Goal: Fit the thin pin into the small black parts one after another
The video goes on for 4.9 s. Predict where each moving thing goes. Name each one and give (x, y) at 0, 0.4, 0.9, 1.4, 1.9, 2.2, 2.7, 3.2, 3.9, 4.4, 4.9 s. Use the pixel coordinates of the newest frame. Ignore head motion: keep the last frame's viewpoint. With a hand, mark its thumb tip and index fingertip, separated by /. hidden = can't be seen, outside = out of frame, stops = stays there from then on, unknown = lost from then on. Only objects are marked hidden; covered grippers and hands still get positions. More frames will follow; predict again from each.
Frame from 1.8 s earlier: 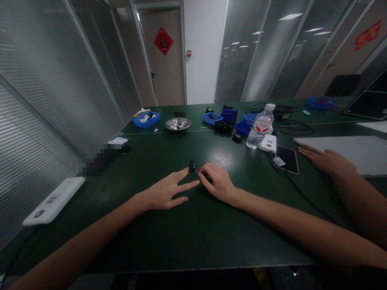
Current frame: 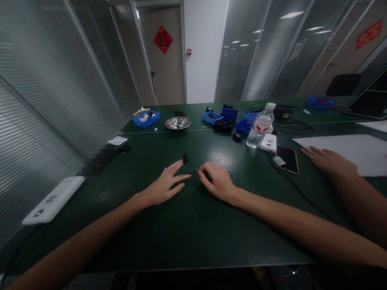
thin metal pin tool: (197, 170) (196, 171) (195, 173) (194, 175) (192, 182) (191, 182) (192, 183) stops
small black plastic part: (186, 159) (181, 162) (177, 170) (183, 176) (186, 183) (183, 181) (184, 182) (186, 184) stops
left hand: (183, 186)/(192, 176) (172, 169)/(178, 158) (176, 174)/(178, 166) (180, 179)/(181, 174) (185, 190)/(189, 184) (184, 186)/(187, 182) (183, 186)/(188, 182) (185, 189)/(190, 184) (186, 190)/(191, 186) stops
right hand: (201, 174)/(201, 174) (200, 175)/(200, 175) (199, 177)/(199, 177) (198, 179)/(199, 179) (196, 186)/(196, 184) (196, 186)/(196, 185) stops

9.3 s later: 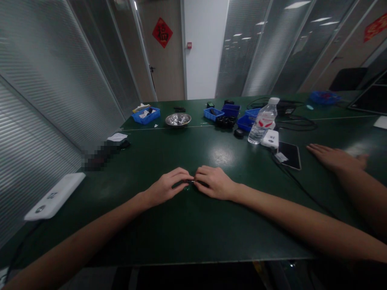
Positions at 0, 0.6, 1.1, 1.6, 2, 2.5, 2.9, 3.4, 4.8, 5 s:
small black plastic part: (189, 181) (190, 179) (194, 185) (219, 193) (219, 193) (193, 186) (178, 172) (144, 149) (135, 151) (135, 151)
tiny green circuit board: (187, 188) (187, 188) (187, 188) (187, 188) (187, 188) (187, 188) (187, 188) (187, 188) (187, 188) (180, 173)
left hand: (185, 187)/(194, 179) (186, 186)/(193, 175) (190, 192)/(197, 182) (191, 200)/(198, 181) (191, 200)/(197, 182) (191, 196)/(196, 177) (181, 178)/(183, 172) (143, 150)/(141, 148) (187, 192)/(189, 189) (178, 175)/(178, 172)
right hand: (196, 185)/(196, 184) (197, 184)/(196, 183) (199, 190)/(199, 189) (208, 196)/(213, 196) (208, 195)/(212, 195) (197, 192)/(196, 188) (197, 187)/(199, 186) stops

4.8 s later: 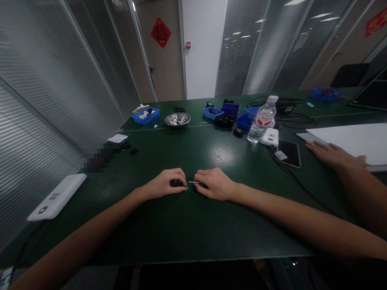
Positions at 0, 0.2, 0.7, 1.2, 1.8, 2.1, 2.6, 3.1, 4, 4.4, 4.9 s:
small black plastic part: (134, 151) (134, 151) (134, 151) hidden hidden hidden hidden hidden (125, 149) (125, 148) hidden
tiny green circuit board: (186, 188) (179, 172) hidden hidden hidden hidden hidden hidden hidden hidden hidden
left hand: (186, 192)/(188, 189) (177, 174)/(178, 172) (133, 151)/(130, 151) (134, 151)/(132, 151) (134, 151)/(132, 151) (138, 153)/(136, 153) (136, 151)/(135, 146) (131, 148)/(131, 146) (127, 146)/(130, 144) (125, 146)/(130, 143) (134, 148)/(132, 144)

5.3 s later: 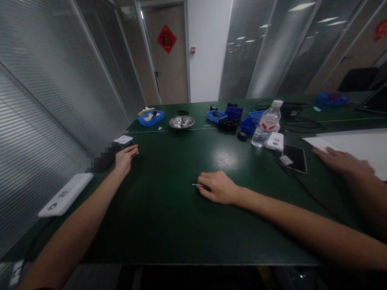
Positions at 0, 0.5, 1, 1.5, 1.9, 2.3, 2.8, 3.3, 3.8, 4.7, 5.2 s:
thin metal pin tool: (195, 184) (195, 184) (195, 184) (195, 184) (195, 184) (195, 184) (195, 185) (197, 182) (194, 178) (190, 182) (187, 185)
small black plastic part: hidden hidden hidden hidden hidden hidden hidden hidden (187, 183) (182, 186) (179, 186)
left hand: (139, 149)/(138, 146) (141, 151)/(139, 146) (137, 151)/(138, 146) (137, 150)/(138, 146) (139, 149)/(138, 146) (141, 149)/(140, 146) (142, 151)/(141, 145) (173, 166)/(176, 161) (183, 186)/(187, 181) (183, 190)/(187, 187) (180, 193)/(183, 188)
right hand: (200, 189)/(202, 188) (199, 188)/(201, 188) (199, 189)/(201, 188) (200, 189)/(202, 188) (200, 189)/(202, 188) (200, 188)/(202, 188) (199, 188)/(200, 188) (198, 185)/(198, 184) (197, 183)/(198, 183) (194, 187)/(195, 183) (193, 189)/(193, 189)

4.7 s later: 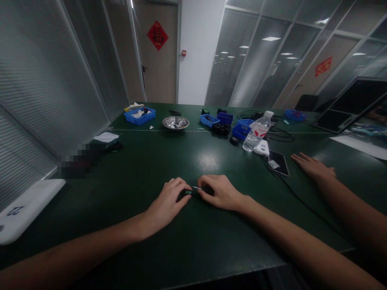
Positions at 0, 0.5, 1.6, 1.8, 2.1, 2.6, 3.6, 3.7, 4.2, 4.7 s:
thin metal pin tool: (196, 188) (194, 191) (192, 193) (192, 194) (192, 194) (193, 196) (194, 193) (194, 193) (192, 192) (191, 195)
right hand: (201, 192)/(201, 188) (200, 195)/(199, 195) (198, 196)/(197, 196) (199, 198)/(196, 195) (199, 197)/(197, 196) (198, 199)/(199, 197) (198, 196)/(199, 197) (198, 196)/(199, 197) (197, 196)/(196, 197) (195, 199)/(193, 200)

